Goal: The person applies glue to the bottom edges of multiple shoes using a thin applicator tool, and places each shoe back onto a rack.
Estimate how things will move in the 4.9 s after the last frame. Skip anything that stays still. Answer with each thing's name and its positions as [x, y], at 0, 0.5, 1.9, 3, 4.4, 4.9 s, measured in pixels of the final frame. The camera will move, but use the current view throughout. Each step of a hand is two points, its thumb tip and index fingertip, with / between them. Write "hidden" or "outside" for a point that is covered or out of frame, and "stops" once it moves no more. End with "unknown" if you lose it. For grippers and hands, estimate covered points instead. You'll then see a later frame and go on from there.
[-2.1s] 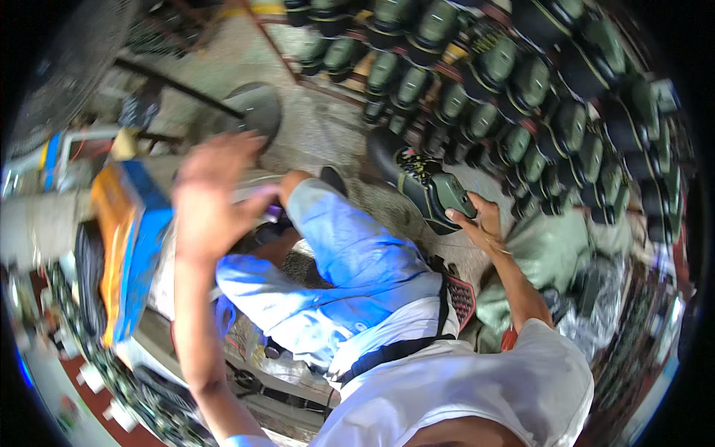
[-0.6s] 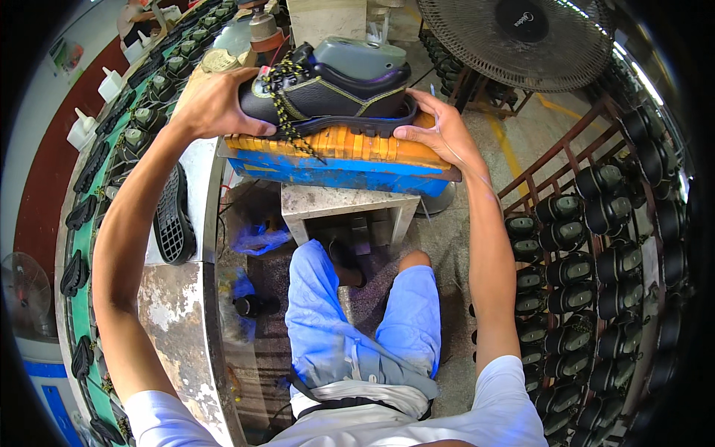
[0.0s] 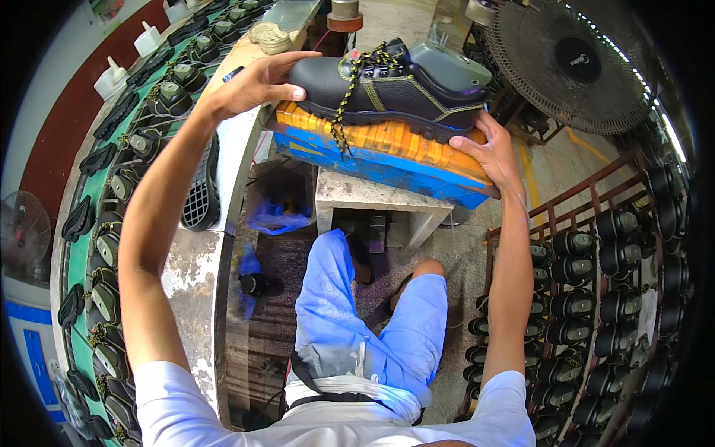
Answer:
black safety shoe on a green last: [385, 85] [389, 88] [394, 88] [432, 127] [387, 100] [384, 87]
thin blue applicator pen with tube: hidden hidden hidden [452, 205] [389, 137] [450, 159]
orange and blue turntable: [380, 156] [382, 158] [388, 151] [398, 175] [379, 162] [374, 154]
black rubber sole: [385, 118] [387, 121] [387, 115] [411, 149] [376, 127] [378, 114]
left hand: [305, 98]/[321, 56] [302, 96]/[326, 52] [307, 90]/[315, 59] [473, 266]/[483, 231] [311, 38]/[298, 23] [309, 112]/[273, 73]
right hand: [449, 140]/[458, 105] [450, 139]/[461, 106] [484, 124]/[489, 100] [469, 221]/[452, 203] [394, 151]/[387, 136] [455, 173]/[450, 155]

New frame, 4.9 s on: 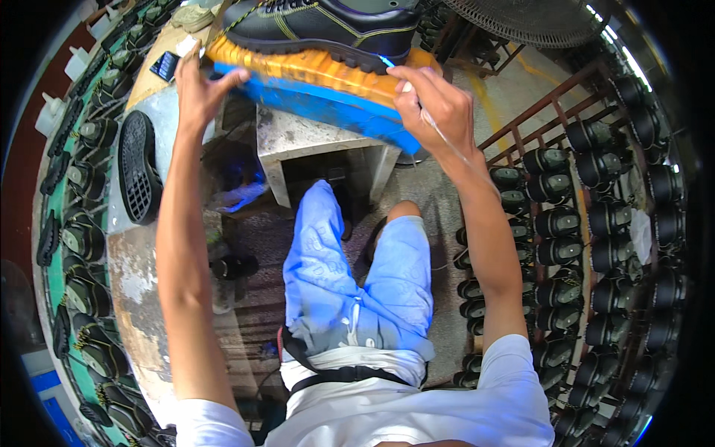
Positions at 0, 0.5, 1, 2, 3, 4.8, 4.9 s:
black safety shoe on a green last: [318, 22] [321, 44] [332, 32] [371, 22] [384, 9] hidden hidden
thin blue applicator pen with tube: [399, 75] [329, 91] [344, 61] [504, 104] hidden hidden hidden
orange and blue turntable: [318, 92] [319, 112] [339, 91] [333, 93] [343, 80] stops
black rubber sole: [316, 49] [316, 81] [331, 58] [365, 56] [347, 53] hidden hidden
left hand: [246, 66]/[204, 38] [250, 143]/[255, 137] [231, 100]/[224, 89] [210, 73]/[217, 59] [329, 50]/outside [394, 53]/[392, 43] [395, 52]/[394, 41]
right hand: [407, 89]/[397, 71] [345, 108]/[327, 93] [353, 69]/[339, 53] [515, 111]/[496, 95] [352, 70]/[381, 35] [462, 382]/[463, 394] [460, 382]/[460, 395]

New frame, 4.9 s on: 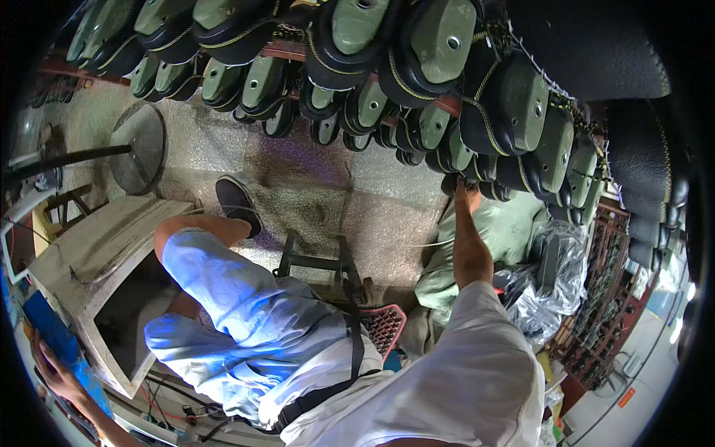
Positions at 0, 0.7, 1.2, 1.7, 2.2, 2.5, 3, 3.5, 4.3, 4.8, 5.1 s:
black safety shoe on a green last: hidden [211, 238] hidden hidden [55, 392] [64, 406] [60, 397] hidden hidden [79, 405] [48, 318]
thin blue applicator pen with tube: hidden [287, 225] hidden hidden hidden hidden hidden hidden hidden [82, 432] [95, 440]
orange and blue turntable: [58, 341] [58, 341] [58, 341] [58, 341] [86, 356] [87, 363] [86, 357] [84, 364] [83, 361] [103, 388] [89, 330]
black rubber sole: hidden hidden hidden [69, 398] [72, 403] [78, 415] [76, 410] [77, 419] [77, 422] [107, 442] [73, 358]
left hand: [43, 347]/[36, 333] [141, 334]/[91, 304] unknown
right hand: [458, 173]/[477, 177] [277, 291]/[269, 255] unknown

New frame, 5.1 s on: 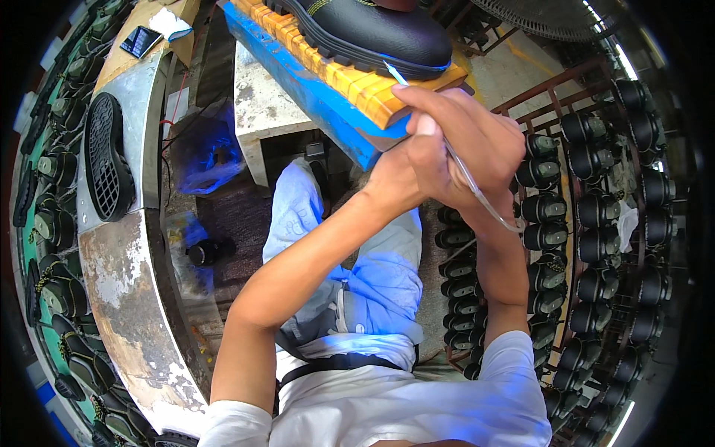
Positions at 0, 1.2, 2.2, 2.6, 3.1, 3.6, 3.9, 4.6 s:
black safety shoe on a green last: [369, 28] [299, 17] [302, 19] [326, 12] [357, 2] outside outside outside
thin blue applicator pen with tube: [409, 89] [330, 27] [321, 57] [342, 26] [429, 50] [502, 81] [403, 37] hidden
orange and blue turntable: [341, 87] [305, 64] [303, 75] [322, 63] [327, 63] [326, 63] [316, 88] [393, 61]
black rubber sole: [346, 56] [284, 28] [306, 44] [325, 27] [354, 26] [373, 20] [347, 48] [342, 8]
left hand: [443, 157]/[452, 130] [233, 70]/[177, 58] [191, 105]/[199, 88] [196, 77]/[194, 62] [182, 45]/[196, 35] [179, 64]/[186, 48] [274, 136]/[278, 116] outside
right hand: [439, 115]/[411, 89] [343, 37]/[321, 24] [338, 71]/[317, 53] [352, 37]/[334, 21] [434, 64]/[424, 45] [500, 90]/[482, 54] [349, 73]/[382, 31] [359, 38]/[395, 4]

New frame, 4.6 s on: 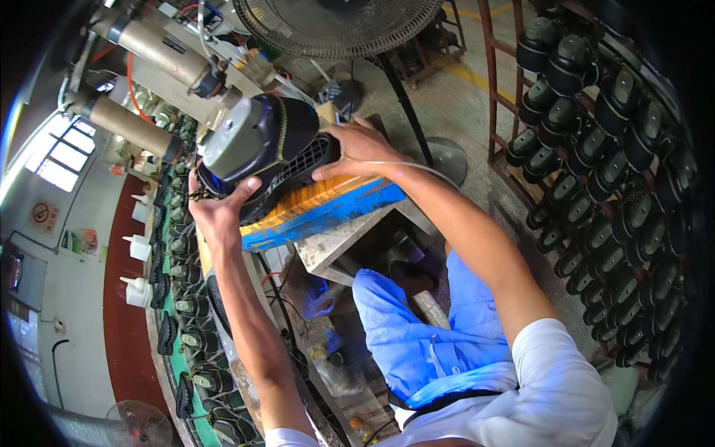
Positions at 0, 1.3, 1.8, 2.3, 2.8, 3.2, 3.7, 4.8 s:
black safety shoe on a green last: [257, 140] [594, 366] hidden hidden hidden hidden hidden hidden
black safety shoe on a green last: hidden hidden hidden [613, 374] [548, 265] [314, 232] [279, 150] [273, 165]
black rubber sole: [293, 173] hidden hidden hidden [278, 175] [278, 175] [295, 182] [290, 187]
left hand: [259, 178]/[222, 154] [362, 156]/[350, 140] [357, 158]/[346, 141] [370, 155]/[363, 141] [465, 255]/[473, 196] [278, 273]/[224, 239] [262, 203]/[228, 171] [239, 215]/[228, 180]
right hand: [318, 179]/[323, 131] [590, 363]/[586, 375] [604, 360]/[609, 373] [605, 376]/[602, 386] [557, 316]/[567, 296] [372, 234]/[338, 153] [334, 159]/[329, 126] [338, 153]/[329, 122]

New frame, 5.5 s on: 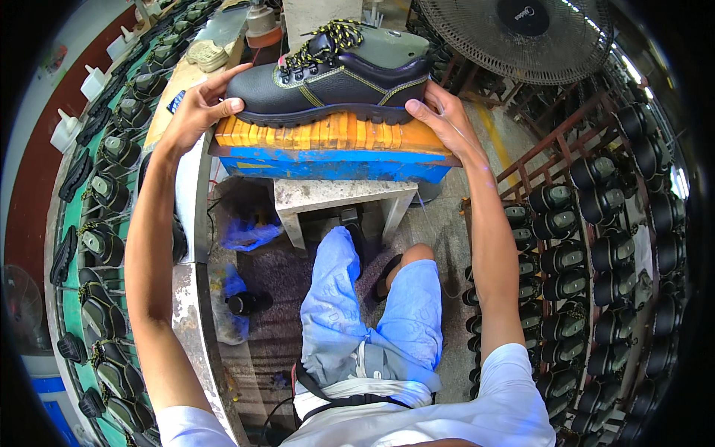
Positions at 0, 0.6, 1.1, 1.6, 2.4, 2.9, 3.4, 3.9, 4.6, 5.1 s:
black safety shoe on a green last: [330, 80] [326, 85] [349, 127] [379, 105] [302, 117] [328, 93] [308, 119] [333, 104] [364, 94] [354, 93]
thin blue applicator pen with tube: hidden hidden [438, 203] [418, 185] [329, 137] [410, 146] [347, 159] [388, 120] [492, 158] [404, 113]
orange and blue turntable: [335, 148] [332, 145] [356, 179] [368, 159] [332, 147] [337, 145] [332, 156] [344, 143] [342, 139] [334, 159]
black rubber sole: [330, 112] [328, 113] [344, 180] [364, 141] [303, 143] [324, 118] [318, 155] [335, 128] [363, 131] [344, 137]
left hand: [244, 105]/[250, 66] [243, 108]/[246, 72] [393, 248]/[398, 220] [448, 235]/[465, 207] [267, 172]/[220, 156] [241, 126]/[209, 108] [243, 195]/[244, 180] [227, 155]/[230, 140] [218, 125]/[226, 112] [303, 157]/[280, 118]
right hand: [404, 103]/[405, 82] [431, 96]/[431, 73] [460, 230]/[440, 206] [434, 204]/[414, 183] [341, 146]/[325, 135] [416, 161]/[405, 145] [358, 173]/[342, 156] [397, 135]/[384, 119] [500, 170]/[483, 150] [347, 153]/[386, 110]

